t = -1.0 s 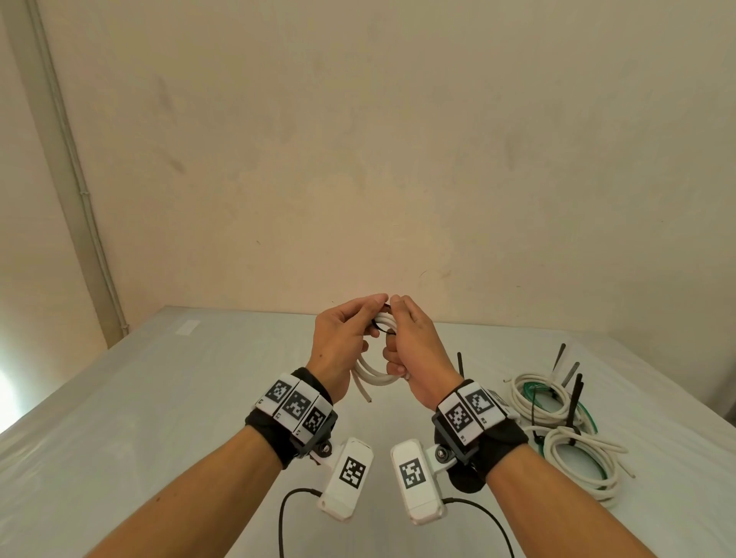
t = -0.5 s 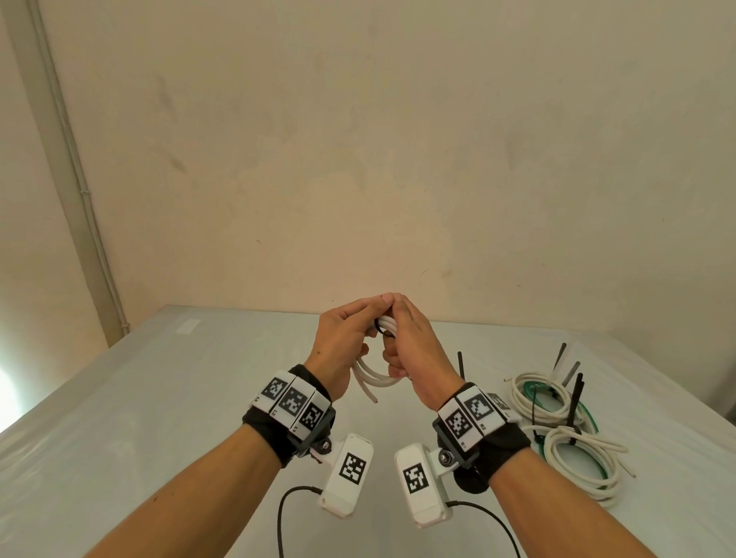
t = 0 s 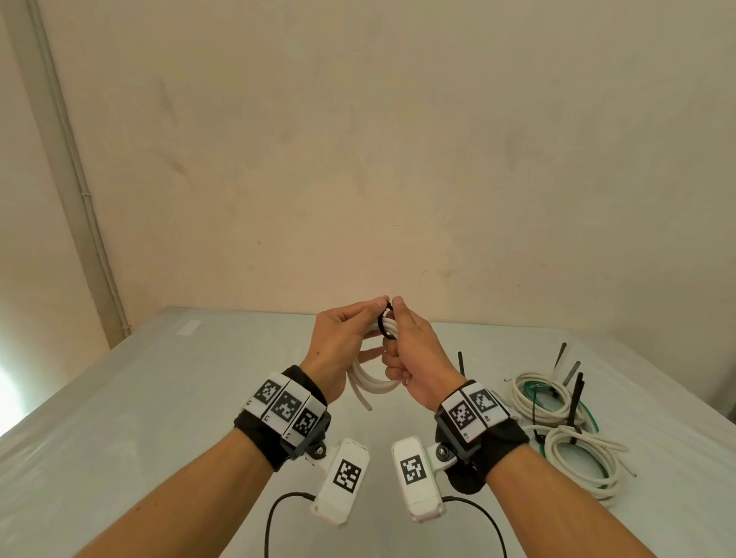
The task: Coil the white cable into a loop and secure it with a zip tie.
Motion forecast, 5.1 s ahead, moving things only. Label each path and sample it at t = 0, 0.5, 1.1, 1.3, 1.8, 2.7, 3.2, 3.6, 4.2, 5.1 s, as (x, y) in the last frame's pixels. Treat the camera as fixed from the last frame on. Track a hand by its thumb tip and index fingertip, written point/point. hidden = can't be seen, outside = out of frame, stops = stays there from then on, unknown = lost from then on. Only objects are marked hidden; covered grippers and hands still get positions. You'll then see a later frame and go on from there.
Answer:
coiled white cable: (376, 357) (375, 360) (372, 354) (373, 349) (373, 361) (377, 353) (383, 352) (398, 355) (399, 353) (395, 350)
black zip tie: (384, 320) (379, 326) (378, 320) (379, 311) (376, 306) (376, 306) (386, 307) (402, 287) (402, 287) (382, 302)
left hand: (384, 299)/(391, 302) (374, 306)/(377, 304) (370, 300)/(372, 298) (367, 293)/(369, 288) (376, 302)/(391, 300) (375, 304)/(390, 305) (383, 297)/(396, 310) (397, 308)/(410, 320) (400, 300)/(410, 313) (389, 311)/(397, 312)
right hand: (396, 298)/(374, 319) (380, 304)/(368, 309) (384, 306)/(373, 316) (387, 302)/(376, 313) (386, 300)/(373, 321) (398, 298)/(376, 325) (381, 283)/(378, 289) (406, 253)/(404, 257) (395, 266)/(392, 278) (401, 320)/(393, 333)

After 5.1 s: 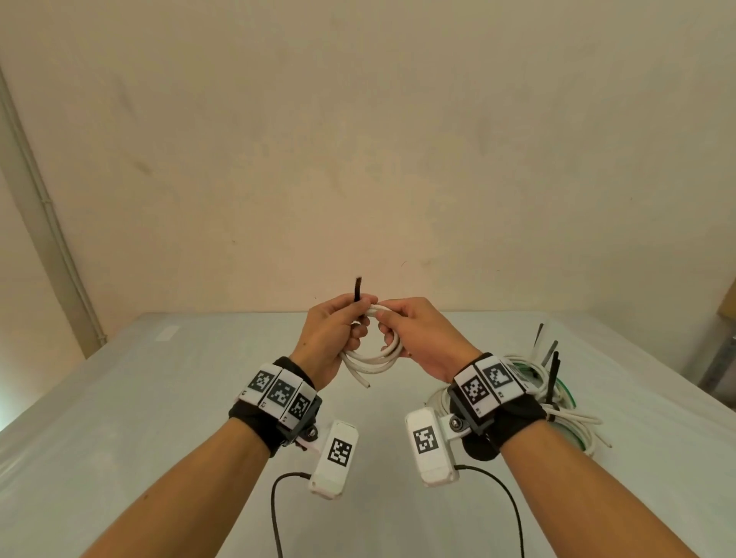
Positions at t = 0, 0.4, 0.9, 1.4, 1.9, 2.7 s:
coiled white cable: (373, 342) (378, 354) (389, 349) (390, 327) (458, 313) (449, 361)
black zip tie: (358, 295) (389, 293) (396, 285) (368, 271) (451, 269) (428, 331)
left hand: (365, 303)/(374, 304) (378, 309)/(388, 316) (387, 298)/(396, 309) (374, 283)/(387, 291) (405, 324)/(410, 328) (394, 345)/(404, 353)
right hand: (377, 311)/(370, 325) (378, 297)/(374, 291) (388, 283)/(384, 280) (403, 317)/(397, 326) (477, 311)/(480, 307) (463, 348)/(463, 353)

